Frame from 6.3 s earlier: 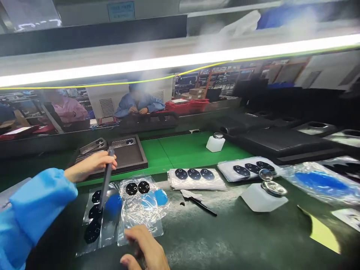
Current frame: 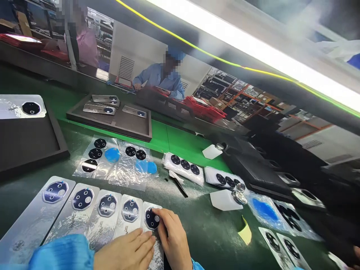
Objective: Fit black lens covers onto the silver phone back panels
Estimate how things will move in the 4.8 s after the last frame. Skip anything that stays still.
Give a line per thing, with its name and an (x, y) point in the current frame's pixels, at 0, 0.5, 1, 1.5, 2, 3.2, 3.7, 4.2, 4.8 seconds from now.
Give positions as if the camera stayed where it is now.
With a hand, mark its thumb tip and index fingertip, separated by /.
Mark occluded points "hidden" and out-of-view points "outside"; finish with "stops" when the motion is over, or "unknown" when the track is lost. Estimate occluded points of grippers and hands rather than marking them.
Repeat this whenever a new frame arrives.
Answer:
left hand: outside/(156, 249) (153, 268)/(156, 245) (150, 268)/(156, 245) (153, 266)/(156, 245) (152, 266)/(156, 243) (153, 266)/(155, 246) (153, 263)/(155, 246) stops
right hand: (164, 221)/(153, 212) (161, 211)/(158, 208) (156, 204)/(156, 210) (163, 226)/(162, 234) (159, 212)/(156, 205) (160, 219)/(151, 214) (164, 221)/(155, 214) (159, 223)/(151, 211) (157, 204)/(155, 208)

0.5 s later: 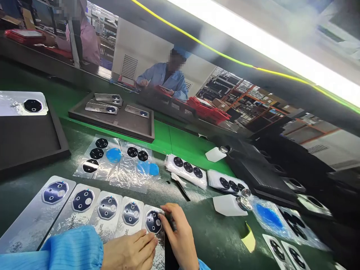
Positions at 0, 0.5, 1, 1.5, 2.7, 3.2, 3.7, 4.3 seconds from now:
left hand: outside/(157, 250) outside/(157, 250) outside/(157, 250) outside/(157, 248) outside/(156, 251) (154, 269)/(156, 251) stops
right hand: (163, 214)/(160, 212) (158, 207)/(157, 214) (165, 231)/(163, 239) (161, 216)/(158, 208) (162, 224)/(153, 218) (166, 226)/(156, 218) (161, 227)/(153, 215) (159, 207)/(156, 211)

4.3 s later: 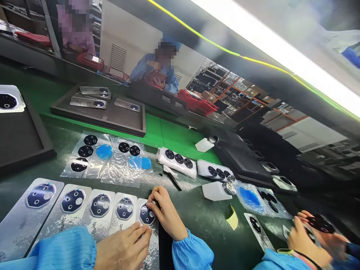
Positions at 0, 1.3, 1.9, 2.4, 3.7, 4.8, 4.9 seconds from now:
left hand: (147, 259)/(151, 241) (143, 204)/(150, 205) (146, 201)/(156, 205) (152, 205)/(153, 210) (150, 204)/(153, 211) stops
right hand: (151, 200)/(149, 205) (159, 224)/(151, 216) (160, 222)/(152, 215) (162, 218)/(157, 210) (157, 212)/(155, 206) (154, 209)/(152, 207) (155, 209)/(152, 207)

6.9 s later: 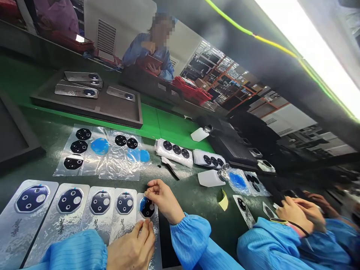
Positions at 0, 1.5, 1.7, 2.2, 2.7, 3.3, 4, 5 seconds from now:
left hand: (152, 248)/(153, 235) (147, 245)/(154, 256) (144, 245)/(153, 254) (144, 248)/(151, 257) (143, 246)/(150, 253) (128, 247)/(135, 246) (124, 247)/(130, 239) (125, 244)/(129, 240)
right hand: (144, 190)/(147, 185) (161, 203)/(152, 200) (165, 197)/(161, 196) (157, 204)/(148, 201) (161, 199)/(156, 198) (141, 205)/(135, 201) (137, 204)/(126, 202) (130, 196)/(125, 197)

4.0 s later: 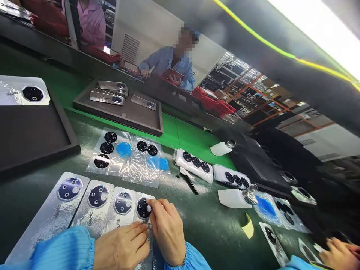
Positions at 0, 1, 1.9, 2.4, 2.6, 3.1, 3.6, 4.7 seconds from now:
blue protective film pieces: hidden hidden hidden (143, 243) (128, 242) (125, 255) (120, 258) (102, 246)
left hand: (145, 249)/(150, 243) (145, 247)/(149, 244) (145, 246)/(150, 243) (144, 233)/(157, 240) (131, 241)/(142, 239) (124, 246)/(128, 251) (120, 244)/(130, 246) (107, 224)/(123, 235)
right hand: (158, 210)/(147, 205) (151, 200)/(146, 200) (149, 208)/(142, 211) (155, 234)/(150, 239) (140, 210)/(133, 210) (134, 210)/(121, 205) (128, 194)/(125, 195) (117, 228)/(114, 230)

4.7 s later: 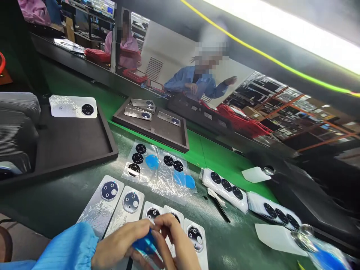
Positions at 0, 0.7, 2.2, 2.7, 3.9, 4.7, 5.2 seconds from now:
blue protective film pieces: (146, 244) (127, 251) hidden hidden (127, 252) stops
left hand: (150, 224)/(163, 240) (120, 242)/(140, 244) (133, 240)/(138, 250) (133, 247)/(138, 248) (123, 240)/(140, 243) (123, 243)/(141, 243) (127, 241)/(141, 246)
right hand: (159, 231)/(154, 232) (138, 196)/(133, 195) (143, 203)/(137, 200) (138, 193)/(135, 193) (146, 200)/(141, 194) (139, 199)/(134, 196) (130, 199)/(127, 189)

